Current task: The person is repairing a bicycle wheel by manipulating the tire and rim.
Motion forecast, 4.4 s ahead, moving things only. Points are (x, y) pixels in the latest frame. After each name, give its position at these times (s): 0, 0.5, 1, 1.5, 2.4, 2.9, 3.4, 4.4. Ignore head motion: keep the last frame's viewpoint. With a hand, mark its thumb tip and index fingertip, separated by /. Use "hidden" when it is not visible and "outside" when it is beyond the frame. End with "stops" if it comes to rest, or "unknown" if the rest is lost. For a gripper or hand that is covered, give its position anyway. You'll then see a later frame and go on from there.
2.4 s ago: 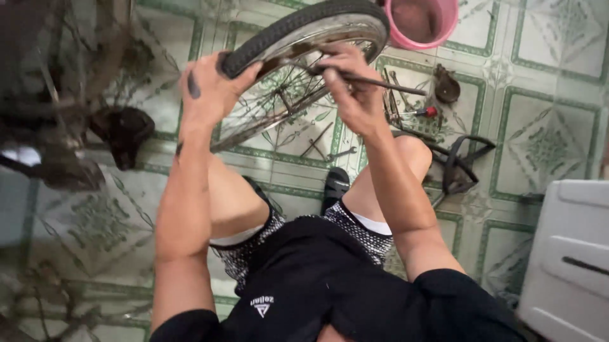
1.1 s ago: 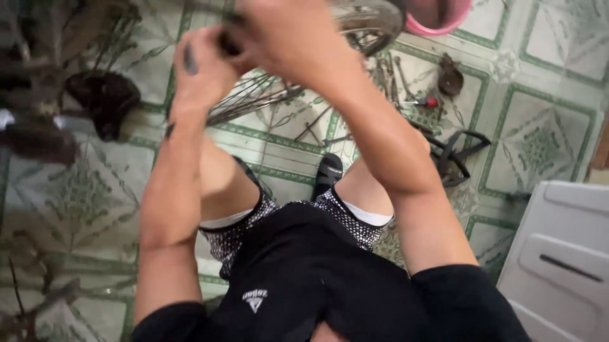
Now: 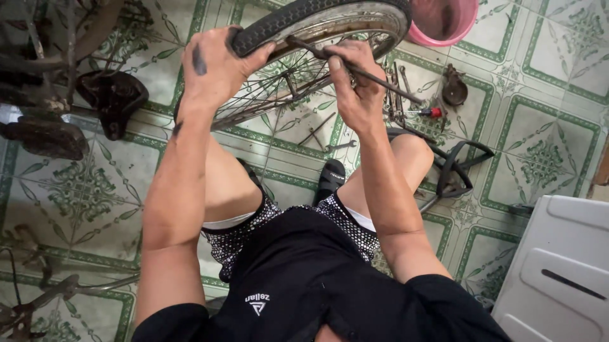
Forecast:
bicycle wheel with black tire: (287, 66) (287, 70) (284, 71) (302, 76) (288, 63) (295, 61) (296, 62) (304, 70)
long metal tire lever: (354, 68) (337, 67) (284, 56) (285, 16) (385, 34) (382, 40) (369, 54) outside
left hand: (270, 51)/(249, 44) (271, 52)/(249, 44) (265, 55)/(241, 49) (251, 67)/(227, 37) (271, 47)/(254, 7) (272, 41)/(256, 8) (271, 40)/(255, 12) (251, 53)/(235, 28)
right hand: (333, 62)/(329, 50) (334, 69)/(330, 57) (268, 52)/(276, 39) (266, 9)/(272, 1) (345, 27)/(342, 24) (335, 32)/(338, 29) (333, 40)/(340, 34) outside

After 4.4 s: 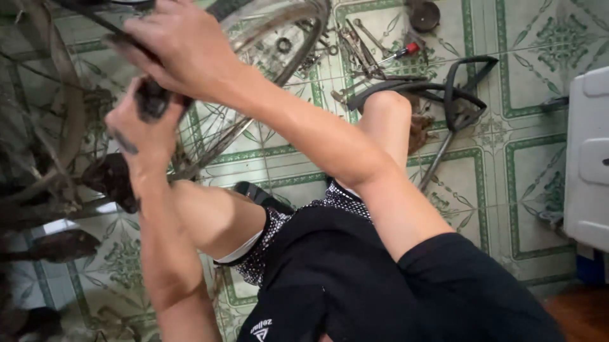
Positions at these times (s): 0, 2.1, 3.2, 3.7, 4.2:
bicycle wheel with black tire: (233, 85) (234, 103) (222, 98) (223, 92) (234, 103)
long metal tire lever: (119, 31) hidden (274, 86) (264, 50) hidden
left hand: (179, 93)/(154, 79) (176, 90)/(160, 69) (207, 56)/(178, 33) (203, 59)/(179, 32) (213, 66)/(176, 37)

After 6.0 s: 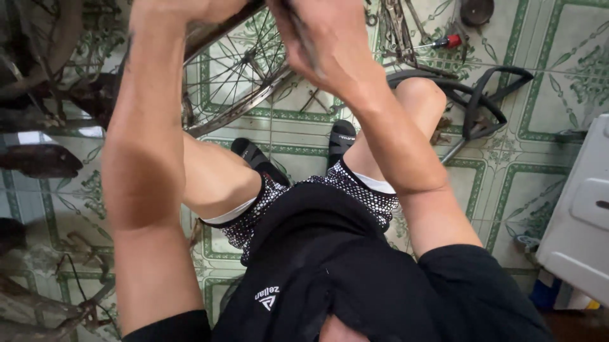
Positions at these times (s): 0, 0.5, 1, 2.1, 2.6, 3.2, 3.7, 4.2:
bicycle wheel with black tire: hidden (249, 52) (247, 45) (242, 47) (242, 46) (250, 38) (226, 53) (227, 52)
long metal tire lever: hidden outside hidden hidden outside (303, 21) hidden hidden

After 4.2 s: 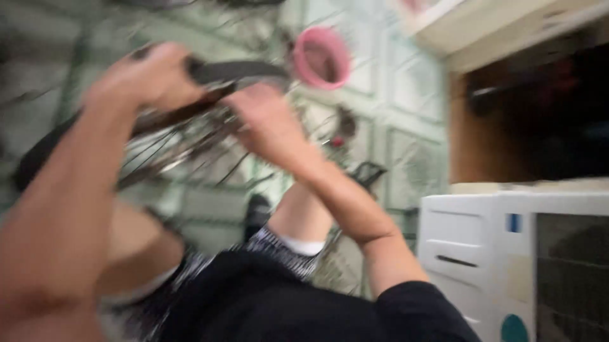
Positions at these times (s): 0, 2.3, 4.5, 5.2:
bicycle wheel with black tire: (167, 128) (195, 131) (229, 132) (228, 132)
long metal tire lever: hidden hidden (317, 123) (275, 112)
left hand: (202, 93)/(184, 89) (199, 104)/(172, 82) (247, 110)/(228, 87) (233, 115)/(228, 87)
right hand: (234, 122)/(227, 97) (247, 82)/(245, 79) (295, 111)/(288, 114) (270, 114)/(271, 111)

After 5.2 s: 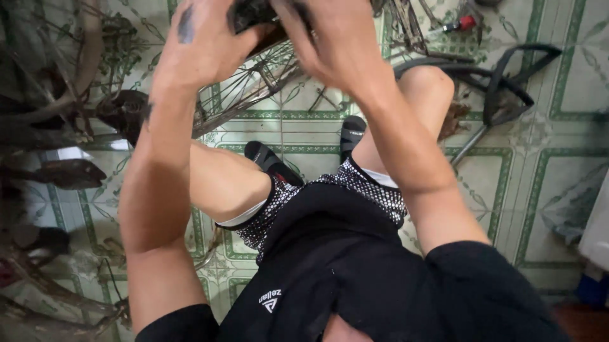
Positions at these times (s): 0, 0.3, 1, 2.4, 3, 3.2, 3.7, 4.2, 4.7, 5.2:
bicycle wheel with black tire: (259, 55) (255, 57) (253, 60) (246, 63) (251, 62) (254, 65) (270, 63) (253, 58) stops
long metal tire lever: (303, 15) (313, 15) (336, 15) (368, 8) (295, 67) (283, 76) (304, 63) (326, 49) (348, 35) (350, 28)
left hand: (260, 30)/outside (252, 23)/outside (228, 38)/(192, 6) (248, 34)/outside (238, 33)/outside (234, 40)/(195, 4) (237, 36)/(201, 5) (222, 36)/(188, 10) (235, 26)/(200, 6) (237, 25)/(204, 3)

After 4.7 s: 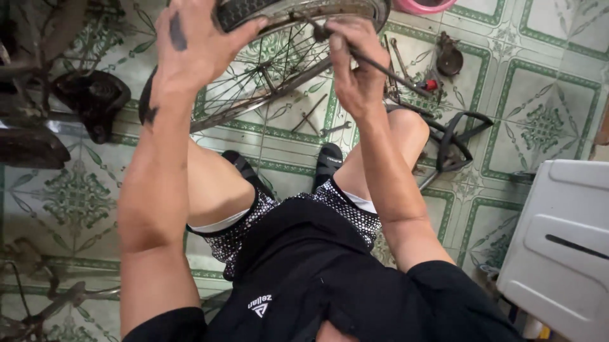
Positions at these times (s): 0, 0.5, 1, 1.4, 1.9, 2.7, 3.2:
bicycle wheel with black tire: (265, 63) (265, 62) (267, 57) (269, 63) (270, 62) (285, 57) (265, 61)
long metal tire lever: (364, 57) (364, 51) (368, 3) (372, 17) (372, 44) (286, 45) hidden
left hand: (258, 26)/outside (261, 25)/outside (271, 27)/(237, 4) (269, 29)/outside (267, 27)/(236, 6) (259, 30)/(228, 3) (261, 31)/outside
right hand: (337, 37)/(332, 26) (339, 32)/(335, 19) (339, 8)/(341, 12) (359, 19)/(351, 14) (352, 31)/(348, 17) (281, 30)/(298, 18) outside

